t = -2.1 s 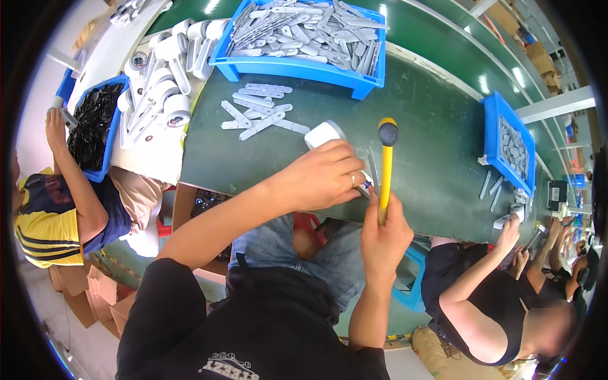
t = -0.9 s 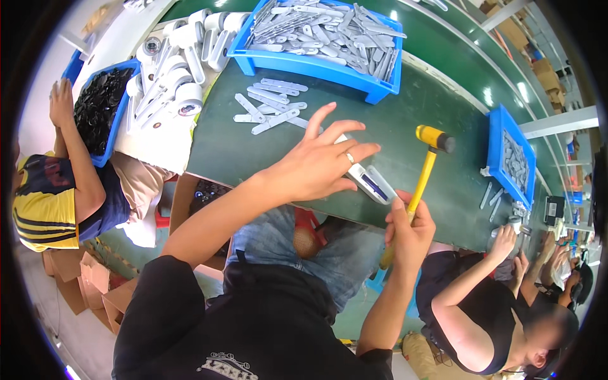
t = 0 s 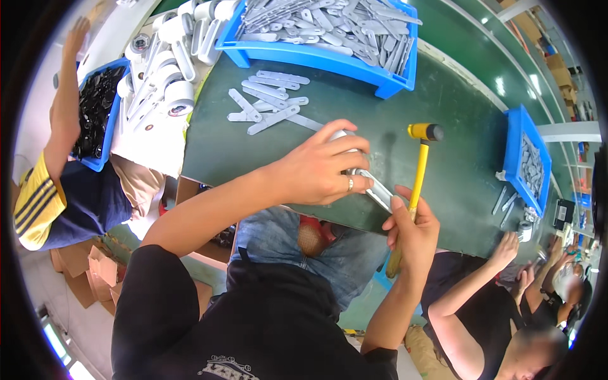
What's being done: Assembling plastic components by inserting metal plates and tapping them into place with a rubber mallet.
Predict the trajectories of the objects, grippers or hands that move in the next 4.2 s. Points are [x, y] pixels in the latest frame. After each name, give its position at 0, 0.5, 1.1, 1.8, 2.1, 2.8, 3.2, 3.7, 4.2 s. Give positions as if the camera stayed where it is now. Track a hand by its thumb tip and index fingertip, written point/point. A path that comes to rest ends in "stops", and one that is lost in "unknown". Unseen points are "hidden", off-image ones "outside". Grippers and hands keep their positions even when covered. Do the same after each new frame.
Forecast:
yellow rubber mallet: [419, 180] [414, 180] [416, 173] [421, 200] [408, 250] [398, 246] [443, 258] [433, 236] [454, 257]
white handheld fan: [362, 174] [363, 175] [353, 170] [359, 174] [358, 174] [362, 181] [398, 181] [401, 182] [402, 184]
gray cover strip: [377, 190] [376, 189] [369, 181] [376, 189] [376, 189] [373, 193] [388, 177] stops
left hand: [357, 188]/[362, 186] [361, 189]/[361, 184] [351, 186]/[370, 189] [352, 185]/[374, 191] [351, 186]/[375, 191] [359, 184]/[380, 182] [362, 179]/[381, 180] stops
right hand: [394, 198]/[393, 190] [392, 198]/[387, 194] [389, 188]/[384, 188] [403, 219]/[402, 202] [394, 278]/[412, 249] [389, 270]/[406, 242] [413, 289]/[440, 260] [396, 273]/[424, 247] [394, 276]/[427, 249]

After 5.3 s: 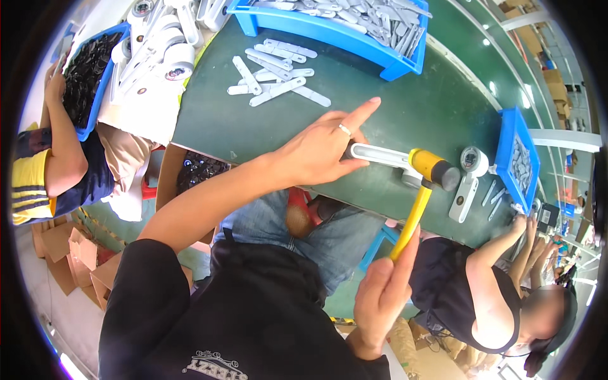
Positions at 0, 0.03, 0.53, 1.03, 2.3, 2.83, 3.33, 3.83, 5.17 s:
yellow rubber mallet: [413, 218] [405, 212] [374, 200] [480, 215] [475, 206] [438, 187] [429, 172] [437, 175] [434, 170]
white handheld fan: [394, 160] [395, 160] [395, 161] [396, 154] [156, 10] hidden hidden hidden hidden
white handheld fan: [468, 182] [468, 182] [468, 182] [468, 182] [464, 180] [389, 163] [351, 152] [351, 153] [356, 161]
left hand: [358, 164]/[372, 99] [358, 165]/[372, 99] [355, 163]/[368, 94] [361, 155]/[375, 119] [150, 14]/[140, 18] [321, 154]/[353, 100] [347, 168]/[350, 139] [238, 80]/[252, 73] [361, 172]/[369, 155]
right hand: [381, 254]/[406, 220] [378, 248]/[400, 214] [367, 241]/[389, 207] [457, 215]/[467, 208] [455, 207]/[464, 201] [414, 201]/[407, 187] [414, 180]/[402, 178] [417, 185]/[412, 178] [411, 184]/[403, 182]

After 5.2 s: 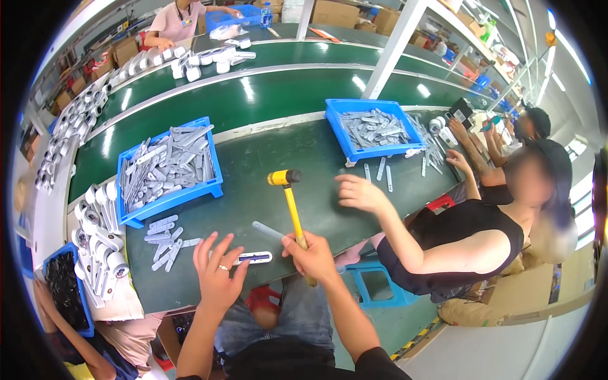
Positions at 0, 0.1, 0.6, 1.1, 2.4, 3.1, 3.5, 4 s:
yellow rubber mallet: [295, 217] [286, 221] [288, 223] [369, 179] [365, 200] [328, 174] [227, 202] [311, 203]
gray cover strip: [269, 231] [264, 235] [270, 243] [221, 203] [199, 212] stops
gray cover strip: hidden hidden [323, 194] [323, 194] [323, 194] [319, 190] [221, 223] [207, 222]
gray cover strip: [368, 174] [368, 174] [368, 174] [368, 174] [358, 202] hidden hidden [267, 221]
left hand: [246, 263]/[239, 251] [249, 265]/[241, 251] [258, 247]/[254, 242] [226, 233]/[218, 213] [222, 256]/[216, 241] [227, 254]/[220, 240] [203, 250]/[203, 244] [206, 224]/[204, 215]
right hand: [284, 241]/[284, 243] [278, 242]/[279, 245] [284, 247]/[284, 243] [381, 195]/[382, 174] [369, 223]/[374, 212] [329, 199]/[337, 196] [246, 223]/[250, 215] [295, 224]/[297, 224]

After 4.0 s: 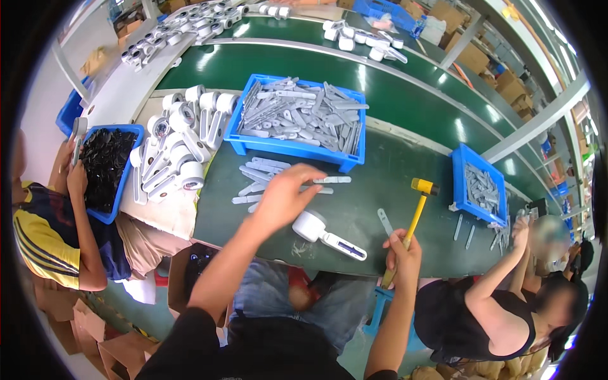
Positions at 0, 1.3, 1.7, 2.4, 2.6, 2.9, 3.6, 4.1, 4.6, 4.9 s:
yellow rubber mallet: [413, 223] [390, 231] [393, 231] [433, 252] [430, 251] [426, 251] stops
gray cover strip: [386, 222] [362, 255] [364, 256] [412, 267] [403, 264] [398, 264] [396, 263] [394, 260] [394, 264] [397, 265]
bunch of gray strips: hidden [405, 226] [406, 227] [429, 204] [434, 208] [450, 221] [448, 236] [466, 223] [454, 240] [459, 245]
left hand: [316, 191]/[318, 182] [403, 216]/[412, 219] [400, 212]/[400, 210] [431, 207]/[428, 211] [437, 210]/[434, 214] [446, 225]/[446, 226] [444, 237]/[448, 234] [462, 220]/[467, 220] [448, 241]/[452, 234] [449, 238]/[454, 236]
right hand: [391, 234]/[391, 235] [368, 253]/[365, 248] [370, 251]/[366, 246] [407, 263]/[407, 257] [401, 261]/[402, 255] [395, 261]/[396, 256] stops

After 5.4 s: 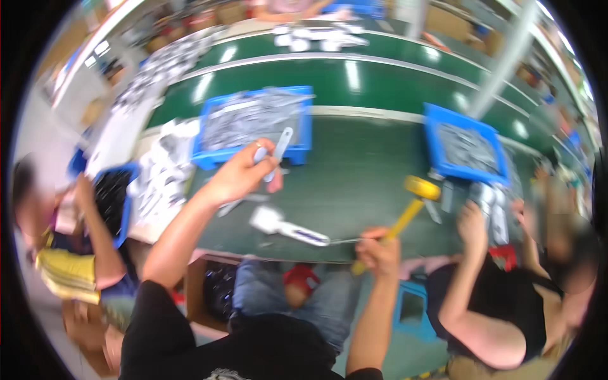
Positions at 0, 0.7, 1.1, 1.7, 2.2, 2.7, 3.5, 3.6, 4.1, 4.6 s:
yellow rubber mallet: [401, 221] [399, 217] [400, 216] [402, 229] [373, 234] [411, 229] [467, 217] [448, 217] [387, 215] [363, 240]
gray cover strip: [346, 241] [357, 235] [360, 233] [360, 226] [328, 236] [371, 221] hidden hidden hidden hidden
bunch of gray strips: [275, 153] [227, 180] hidden hidden hidden hidden hidden hidden hidden hidden
gray cover strip: hidden hidden hidden hidden hidden hidden hidden hidden [235, 204] [258, 225]
left hand: [272, 162]/[273, 162] [220, 192]/[221, 173] [265, 227]/[269, 199] [312, 250]/[312, 240] [295, 244]/[295, 225] [281, 240]/[272, 203] [251, 221]/[250, 202] [251, 215]/[246, 198] [235, 210]/[232, 203] [268, 226]/[271, 225]
right hand: [363, 241]/[363, 236] [370, 236]/[370, 232] [371, 235]/[372, 230] [370, 238]/[373, 230] [343, 244]/[345, 239] [386, 234]/[388, 229] [447, 219]/[448, 214] [427, 221]/[428, 216] [369, 227]/[369, 222] [333, 252]/[334, 240]

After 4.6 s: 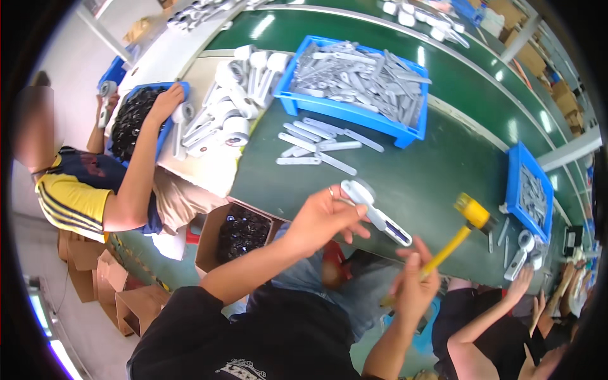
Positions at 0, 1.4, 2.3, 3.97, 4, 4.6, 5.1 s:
yellow rubber mallet: [445, 252] [426, 218] [429, 226] [433, 284] [433, 283] [422, 242] [435, 254]
white handheld fan: [374, 212] [376, 216] [372, 216] [409, 208] stops
gray cover strip: [346, 201] [388, 227] [386, 228] [382, 218] [382, 215] [396, 206] [397, 206]
left hand: [362, 208]/[359, 205] [374, 228]/[378, 215] [373, 225]/[390, 228] [392, 218]/[394, 217] [388, 218]/[393, 217] [376, 215]/[391, 207] [376, 215]/[391, 208]
right hand: [414, 254]/[414, 240] [405, 237]/[403, 232] [401, 234]/[395, 229] [416, 306]/[428, 285] [415, 306]/[429, 284] [411, 283]/[435, 259] [409, 283]/[431, 257]

